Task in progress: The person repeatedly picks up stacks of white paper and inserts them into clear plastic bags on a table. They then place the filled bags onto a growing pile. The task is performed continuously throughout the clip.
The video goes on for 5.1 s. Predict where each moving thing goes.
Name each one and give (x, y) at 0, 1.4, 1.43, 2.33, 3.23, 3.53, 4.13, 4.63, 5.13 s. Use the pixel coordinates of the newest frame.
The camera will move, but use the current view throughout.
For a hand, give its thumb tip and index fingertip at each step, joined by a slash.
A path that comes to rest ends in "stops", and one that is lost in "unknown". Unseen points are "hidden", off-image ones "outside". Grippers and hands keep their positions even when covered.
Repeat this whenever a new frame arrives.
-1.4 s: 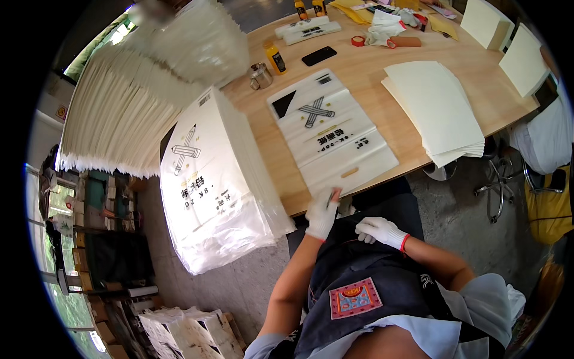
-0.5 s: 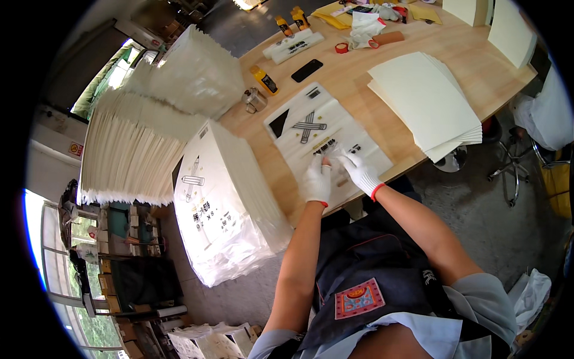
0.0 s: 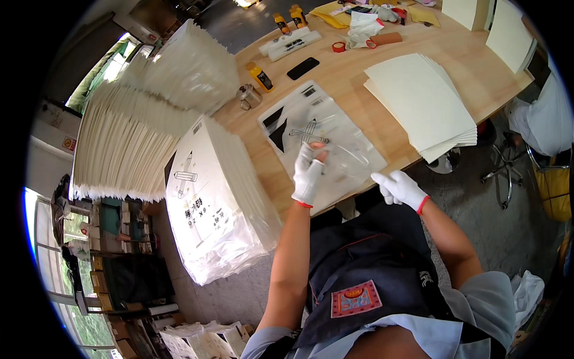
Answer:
clear printed plastic bag: (325, 154) (326, 156) (328, 158) (319, 167) (327, 166) (334, 184) (338, 190) (335, 175) (221, 183)
stack of white paper: (419, 101) (411, 127) (412, 140) (360, 156) (342, 175) (343, 194) (341, 190) (334, 171) (220, 176)
left hand: (325, 153)/(323, 147) (377, 161)/(384, 158) (378, 164)/(382, 158) (287, 151)/(290, 137) (361, 204)/(365, 197) (344, 252)/(344, 243) (329, 259)/(322, 259) (308, 229)/(309, 226) (200, 255)/(203, 249)
right hand: (374, 174)/(384, 193) (409, 171)/(414, 173) (404, 182)/(409, 178) (415, 202)/(416, 195) (366, 217)/(364, 205) (400, 210)/(403, 198) (397, 235)/(403, 234) (395, 189)/(394, 192) (299, 187)/(293, 187)

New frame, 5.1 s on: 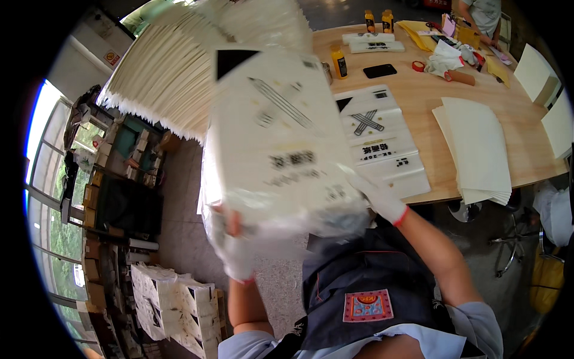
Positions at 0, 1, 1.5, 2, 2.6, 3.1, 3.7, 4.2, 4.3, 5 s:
clear printed plastic bag: (283, 144) (249, 145) stops
stack of white paper: (283, 136) (249, 139) stops
clear printed plastic bag: (377, 144) (377, 144) (376, 147) (385, 151) (388, 164) (372, 157) (365, 154) (376, 160) (375, 160) (396, 148)
stack of white paper: (475, 145) (475, 145) (475, 145) (475, 145) (475, 145) (477, 144) (428, 195) (440, 186) (430, 174) (402, 175)
left hand: (231, 209)/(236, 204) (380, 194)/(373, 191) (377, 169)/(374, 173) (366, 132)/(365, 123) (421, 219)/(427, 214) (403, 197)/(406, 192) (399, 195)/(401, 190) (403, 182)/(402, 162) (375, 144)/(378, 129) (425, 215)/(438, 206)
right hand: (353, 178)/(345, 177) (381, 242)/(382, 249) (389, 205)/(386, 214) (416, 190)/(417, 198) (396, 195)/(392, 185) (461, 189)/(465, 184) (463, 211)/(460, 209) (443, 218)/(451, 222) (447, 222)/(458, 224) (398, 181)/(402, 167)

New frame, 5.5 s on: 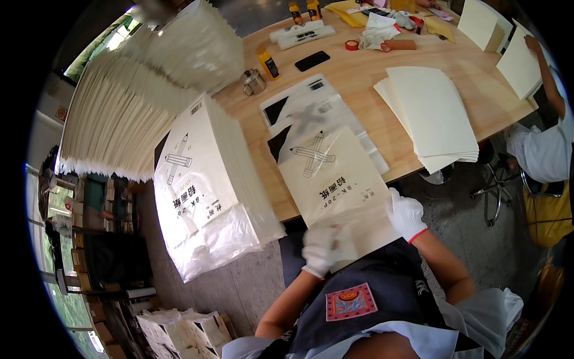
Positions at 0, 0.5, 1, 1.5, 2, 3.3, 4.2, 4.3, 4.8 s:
clear printed plastic bag: (327, 175) (341, 209) (336, 179) (267, 182) (196, 181) (190, 180) stops
stack of white paper: (341, 196) (342, 209) (335, 171) (265, 173) (194, 172) stops
clear printed plastic bag: (309, 106) (309, 106) (309, 106) (309, 106) (309, 106) (353, 146) (390, 154) (391, 154) (411, 160)
left hand: (338, 240)/(337, 233) (327, 285)/(324, 286) (305, 255)/(300, 254) (249, 252)/(230, 241) (181, 254)/(179, 242) (306, 137)/(306, 131) (351, 183)/(353, 178) (351, 181)/(354, 177) (381, 175)/(384, 168)
right hand: (389, 203)/(393, 193) (394, 268)/(400, 267) (397, 222)/(399, 224) (330, 200)/(319, 200) (244, 194)/(266, 198) (348, 166)/(355, 167) (403, 173)/(398, 166) (420, 163)/(420, 153) (425, 152)/(429, 152)

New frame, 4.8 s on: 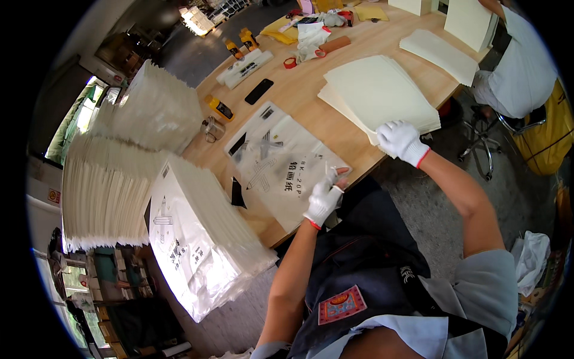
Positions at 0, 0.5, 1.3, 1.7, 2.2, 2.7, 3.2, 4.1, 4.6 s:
clear printed plastic bag: (283, 178) (270, 186) (239, 201) (272, 163) (286, 199) (314, 223) (300, 195) (290, 193) (293, 192)
stack of white paper: (380, 95) (352, 173) (331, 204) (314, 178) (312, 208) (318, 223) (300, 189) (289, 187) (292, 184)
left hand: (342, 179)/(344, 171) (331, 197)/(324, 176) (305, 221)/(297, 199) (344, 212)/(347, 202) (326, 237)/(325, 227) (327, 301)/(321, 301) (288, 257)/(284, 258) (320, 241)/(323, 239) (354, 265)/(350, 265)
right hand: (379, 139)/(383, 138) (385, 172)/(377, 170) (349, 207)/(354, 198) (312, 193)/(311, 188) (351, 185)/(352, 176) (397, 256)/(403, 252) (367, 211)/(373, 217) (330, 205)/(329, 204) (336, 192)/(332, 192)

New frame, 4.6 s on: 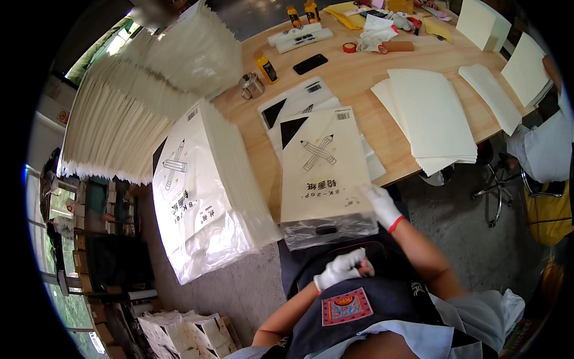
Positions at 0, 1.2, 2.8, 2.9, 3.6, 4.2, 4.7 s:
clear printed plastic bag: (323, 175) (186, 190) stops
stack of white paper: (322, 166) (186, 180) stops
clear printed plastic bag: (300, 101) (300, 101) (323, 145) (322, 147) (303, 161) (319, 162) (315, 174)
stack of white paper: (431, 114) (431, 114) (431, 114) (431, 114) (433, 113) (424, 138) (399, 172)
left hand: (360, 265)/(356, 265) (158, 248)/(163, 244) (316, 149)/(314, 145) (324, 154)/(322, 150) (343, 184)/(346, 181) (379, 168)/(381, 173) (389, 205)/(384, 176)
right hand: (363, 188)/(357, 187) (215, 198)/(242, 190) (366, 185)/(375, 200) (367, 187)/(376, 205) (415, 162)/(412, 154) (411, 178)/(411, 176) (407, 186)/(399, 176)

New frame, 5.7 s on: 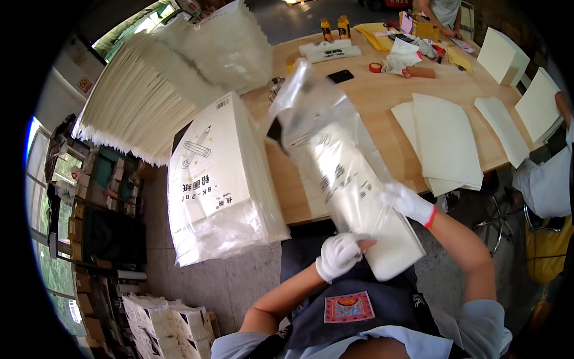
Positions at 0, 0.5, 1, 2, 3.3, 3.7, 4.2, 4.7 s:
clear printed plastic bag: (330, 148) (329, 173) (345, 200) (343, 186) (209, 173) stops
stack of white paper: (359, 197) (345, 197) (350, 214) (344, 176) (209, 165) stops
clear printed plastic bag: (325, 117) (325, 117) (325, 117) (325, 117) (325, 117) (335, 153) (342, 151) (350, 157)
left hand: (365, 247)/(366, 247) (356, 213)/(361, 206) (313, 265)/(309, 267) (309, 224)/(313, 226) (322, 235)/(320, 231) (345, 189)/(342, 188) (339, 168)/(336, 169) (364, 168)/(366, 159)
right hand: (380, 195)/(376, 197) (369, 229)/(368, 210) (397, 246)/(402, 247) (381, 246)/(378, 247) (333, 245)/(339, 249) (351, 247)/(354, 251) (347, 173)/(348, 174) (369, 182)/(370, 186)

